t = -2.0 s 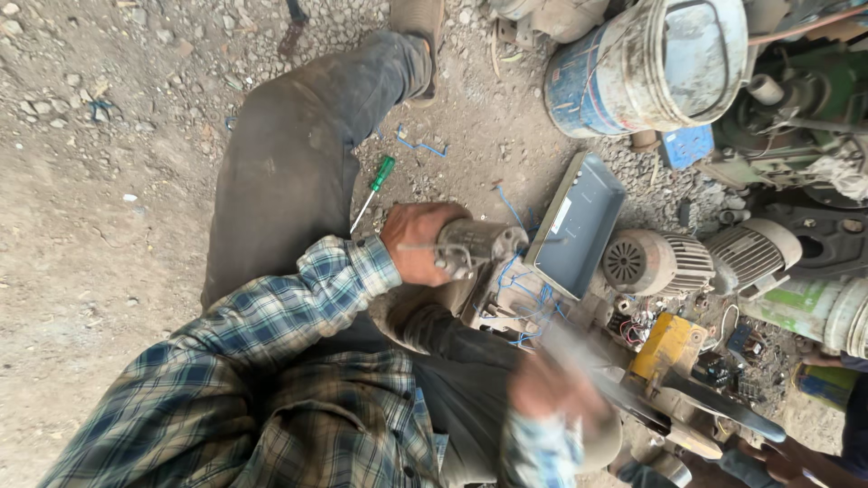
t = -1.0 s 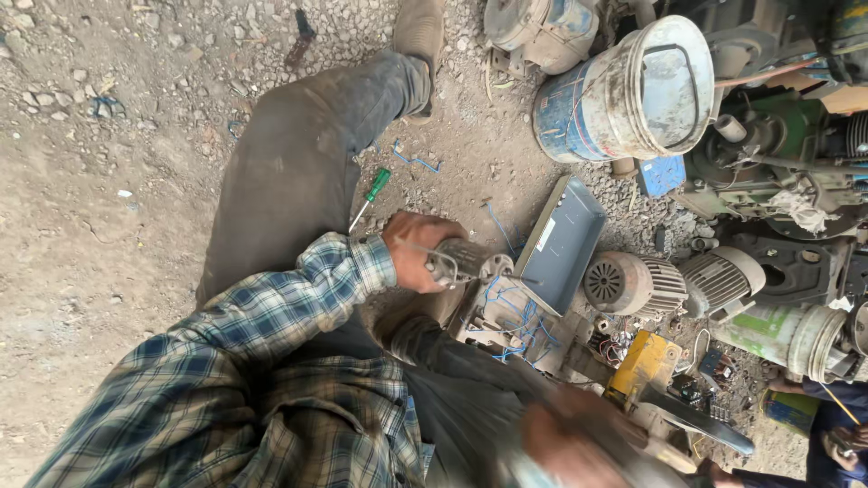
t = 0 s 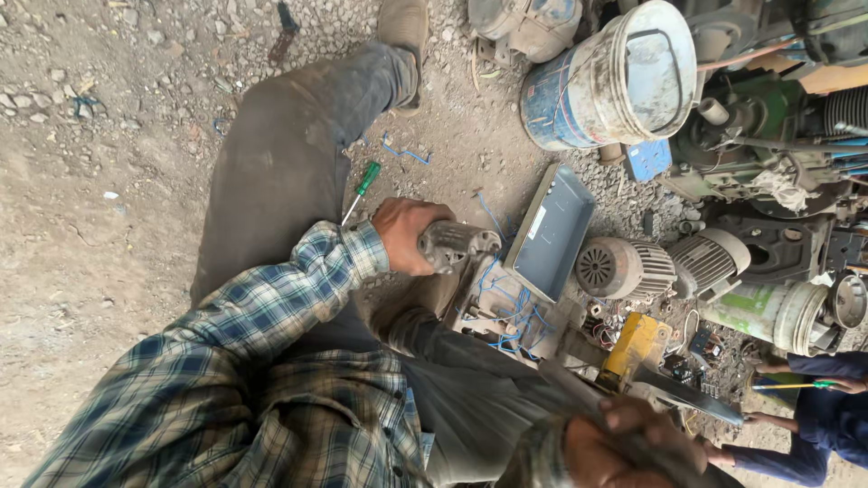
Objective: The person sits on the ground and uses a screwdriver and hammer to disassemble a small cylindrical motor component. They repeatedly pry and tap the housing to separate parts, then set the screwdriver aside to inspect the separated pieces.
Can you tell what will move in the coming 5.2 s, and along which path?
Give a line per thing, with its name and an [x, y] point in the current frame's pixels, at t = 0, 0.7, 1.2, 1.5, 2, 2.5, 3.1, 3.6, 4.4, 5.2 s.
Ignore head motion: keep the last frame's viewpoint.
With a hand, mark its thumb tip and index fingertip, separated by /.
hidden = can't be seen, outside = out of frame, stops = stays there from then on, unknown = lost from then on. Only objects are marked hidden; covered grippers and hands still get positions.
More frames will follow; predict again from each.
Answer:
dusty angle grinder body: [441, 244] [435, 253] [428, 231] [417, 219] [420, 205] [404, 191] [430, 268] [453, 248] [402, 179] [415, 189]
steel hammer: [624, 436] [480, 300] [495, 283] [512, 244] [498, 155] stops
green-handled screwdriver: [361, 191] [361, 191] [361, 191] [361, 191] [361, 191] [363, 231] [541, 239] [554, 274] [498, 314] [434, 339]
grey motor end housing: [473, 243] [469, 260] [441, 223] [428, 203] [426, 191] [413, 176] [481, 251] [492, 263] [439, 244] [435, 256]
left hand: [443, 264]/[450, 227] [429, 273]/[447, 241] [430, 263]/[435, 227] [432, 251]/[425, 207] [440, 225]/[431, 186] [424, 210]/[408, 160] [433, 289]/[453, 251] [443, 260]/[446, 225] [426, 190]/[433, 196] [435, 206]/[433, 207]
right hand: [606, 407]/[642, 405] [480, 316]/[494, 301] [490, 266]/[496, 259] [505, 252]/[524, 244] [388, 230]/[403, 225] [377, 210]/[377, 192] [522, 255]/[513, 239] [508, 261]/[503, 254] [489, 325]/[478, 314] [450, 341]/[455, 327]

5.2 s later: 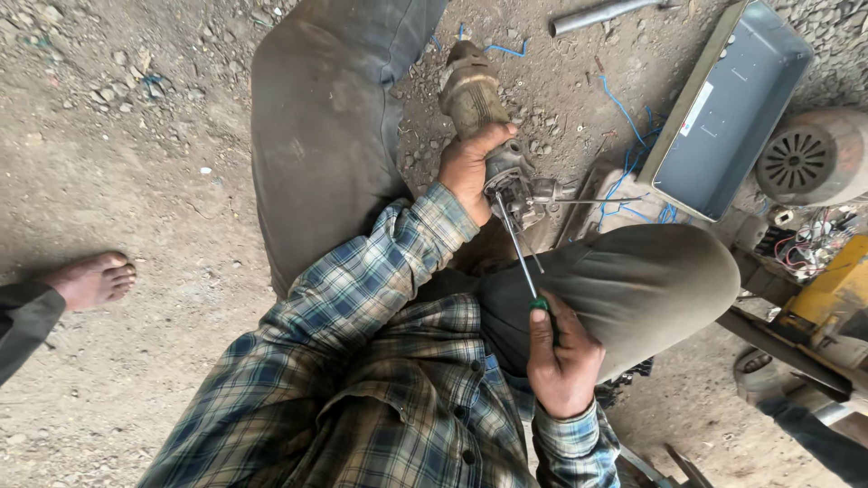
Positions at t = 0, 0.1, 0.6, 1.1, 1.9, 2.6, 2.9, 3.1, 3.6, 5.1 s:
dusty angle grinder body: [477, 111] [476, 111] [477, 114] [480, 109] [474, 102] [473, 145] [485, 161] stops
green-handled screwdriver: [532, 287] [530, 287] [529, 284] [524, 283] [533, 265] [535, 260] [535, 253] [540, 247] [537, 224] [544, 216]
grey motor end housing: [515, 197] [513, 197] [514, 197] [516, 198] [513, 175] [511, 191] [513, 203] [516, 207] [519, 201] hidden
left hand: [506, 129]/[507, 130] [506, 130]/[507, 131] [505, 129]/[505, 131] [508, 130]/[507, 131] [502, 121]/[502, 118] [503, 142]/[505, 151] [513, 161]/[497, 173] [512, 160]/[497, 178] [515, 160]/[496, 172] [512, 165]/[480, 166]
right hand: [540, 308]/[547, 288] [538, 307]/[546, 286] [531, 305]/[548, 286] [540, 306]/[529, 292] [546, 286]/[552, 272] [548, 292]/[551, 254] [545, 272]/[551, 248] [543, 259]/[547, 245] [537, 234]/[539, 214] [541, 219]/[544, 206]

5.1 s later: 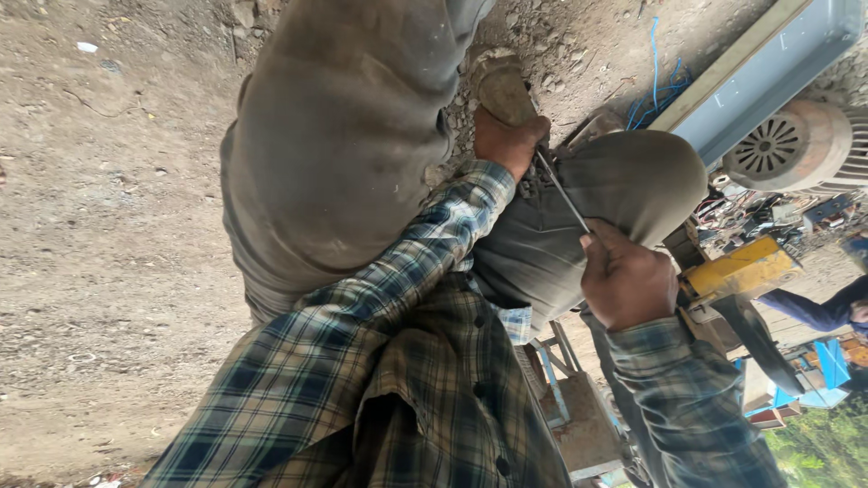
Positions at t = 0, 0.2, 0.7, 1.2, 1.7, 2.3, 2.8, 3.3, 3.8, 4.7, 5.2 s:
dusty angle grinder body: [505, 95] [502, 95] [507, 93] [511, 95] [512, 93] [518, 86] [509, 112] [514, 107] stops
green-handled screwdriver: [580, 222] [575, 226] [561, 217] [573, 237] [560, 237] [575, 228] [591, 230] [600, 216] [591, 232] [594, 225] [591, 223]
left hand: [547, 121]/[500, 98] [545, 119]/[501, 99] [548, 112]/[521, 115] [556, 114]/[506, 99] [558, 116]/[508, 105] [557, 101]/[509, 85] [564, 188]/[597, 177] [570, 177]/[579, 161] [570, 178]/[573, 165] [570, 171]/[569, 162] [569, 168]/[567, 161]
right hand: [584, 239]/[590, 220] [579, 242]/[583, 224] [572, 255]/[578, 220] [579, 258]/[578, 235] [571, 263]/[569, 235] [587, 257]/[595, 233] [606, 239]/[610, 226] [619, 236]/[607, 251] [609, 251]/[621, 227] [610, 263]/[607, 255] [626, 264]/[634, 274]

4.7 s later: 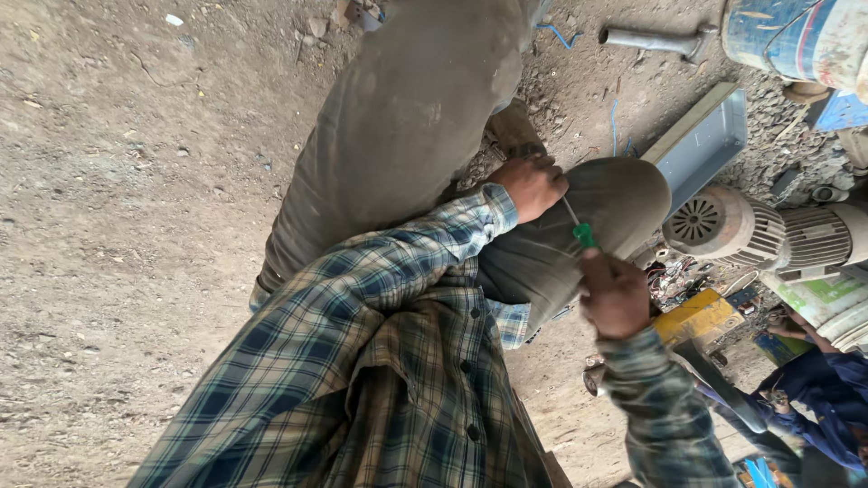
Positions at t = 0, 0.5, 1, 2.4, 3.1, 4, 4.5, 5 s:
dusty angle grinder body: [513, 130] [513, 129] [512, 128] [509, 118] [509, 118] [502, 108] [497, 107] [493, 118]
green-handled screwdriver: [578, 225] [580, 217] [576, 219] [574, 217] [574, 222] [566, 223] [570, 237] [602, 223]
grey motor end housing: hidden hidden hidden hidden hidden [518, 174] [513, 174] [502, 159]
left hand: [553, 190]/[552, 184] [552, 187]/[550, 183] [550, 190]/[564, 180] [546, 177]/[548, 176] [530, 173]/[560, 143] [518, 149]/[522, 153] [521, 143]/[534, 144] [496, 100]/[481, 89]
right hand: [590, 256]/[586, 253] [609, 248]/[610, 264] [603, 252]/[594, 254] [592, 263]/[594, 248] [580, 250]/[604, 242] [577, 239]/[591, 240] [591, 257]/[601, 238] [609, 251]/[605, 232]

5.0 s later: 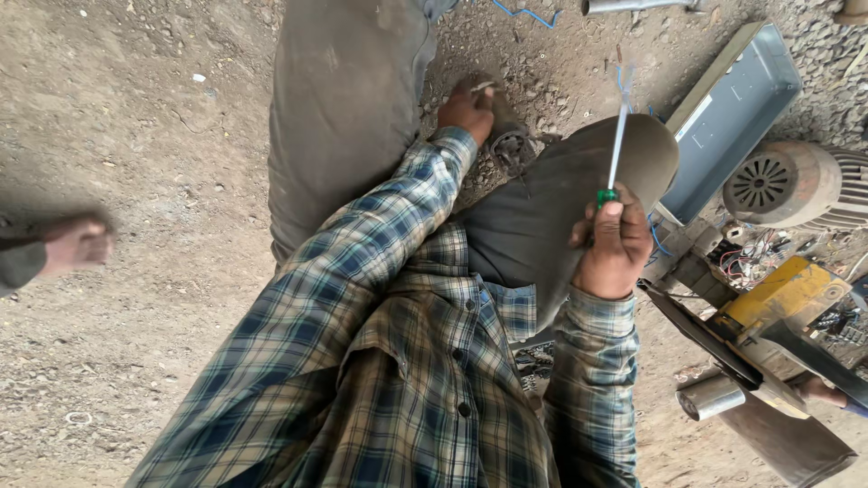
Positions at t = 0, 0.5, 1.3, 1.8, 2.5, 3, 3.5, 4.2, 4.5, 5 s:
dusty angle grinder body: [494, 111] [483, 116] [585, 136] [584, 132] [569, 95] [510, 3] [566, 94] [603, 160] [683, 205] outside
green-handled screwdriver: [612, 179] [592, 209] hidden hidden hidden [544, 125] stops
grey motor end housing: [513, 148] [497, 167] [535, 233] [539, 230] [540, 228] [576, 298] [720, 450] [641, 418] hidden hidden
left hand: [491, 93]/[477, 89] [512, 115]/[503, 112] [590, 183]/[604, 152] [593, 189]/[602, 139] [593, 142]/[592, 110] outside [584, 80]/[592, 79] [622, 188]/[632, 154] [659, 277]/[701, 209] [768, 411]/outside
right hand: [614, 202]/[608, 184] [581, 229]/[583, 219] [513, 222]/[523, 202] [517, 235]/[523, 219] [559, 224]/[539, 189] [584, 305]/[583, 251] outside/[747, 435] [678, 419]/[680, 396] [708, 358]/[717, 346] outside

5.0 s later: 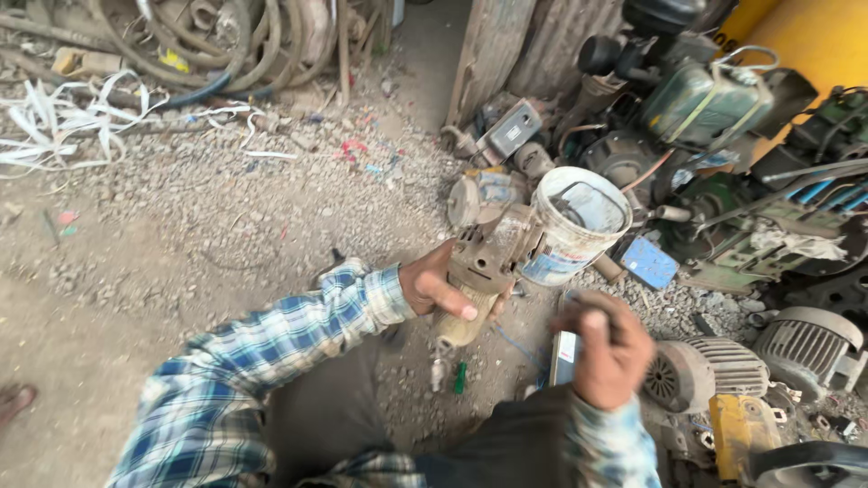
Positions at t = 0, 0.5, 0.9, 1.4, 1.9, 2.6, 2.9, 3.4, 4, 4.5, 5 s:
dusty angle grinder body: [481, 271] [458, 274] [469, 277] [468, 276] [457, 280] [459, 282] [465, 284] [479, 275] [478, 273] [498, 280] [460, 280]
left hand: [468, 313]/[506, 255] [453, 289]/[491, 255] [472, 291]/[492, 263] [474, 284]/[487, 261] [461, 278]/[480, 271] [469, 284]/[480, 260] [477, 294]/[475, 257] [486, 307]/[462, 263] [472, 302]/[467, 245] [480, 292]/[494, 244] [453, 262]/[478, 262]
right hand: [593, 316]/[584, 298] [508, 268]/[516, 256] [518, 270]/[525, 256] [515, 268]/[522, 254] [503, 268]/[515, 249] [489, 273]/[505, 247] [494, 272]/[508, 247] [495, 276]/[502, 248] [514, 275]/[512, 246] [491, 293]/[508, 265] [465, 315]/[484, 280]

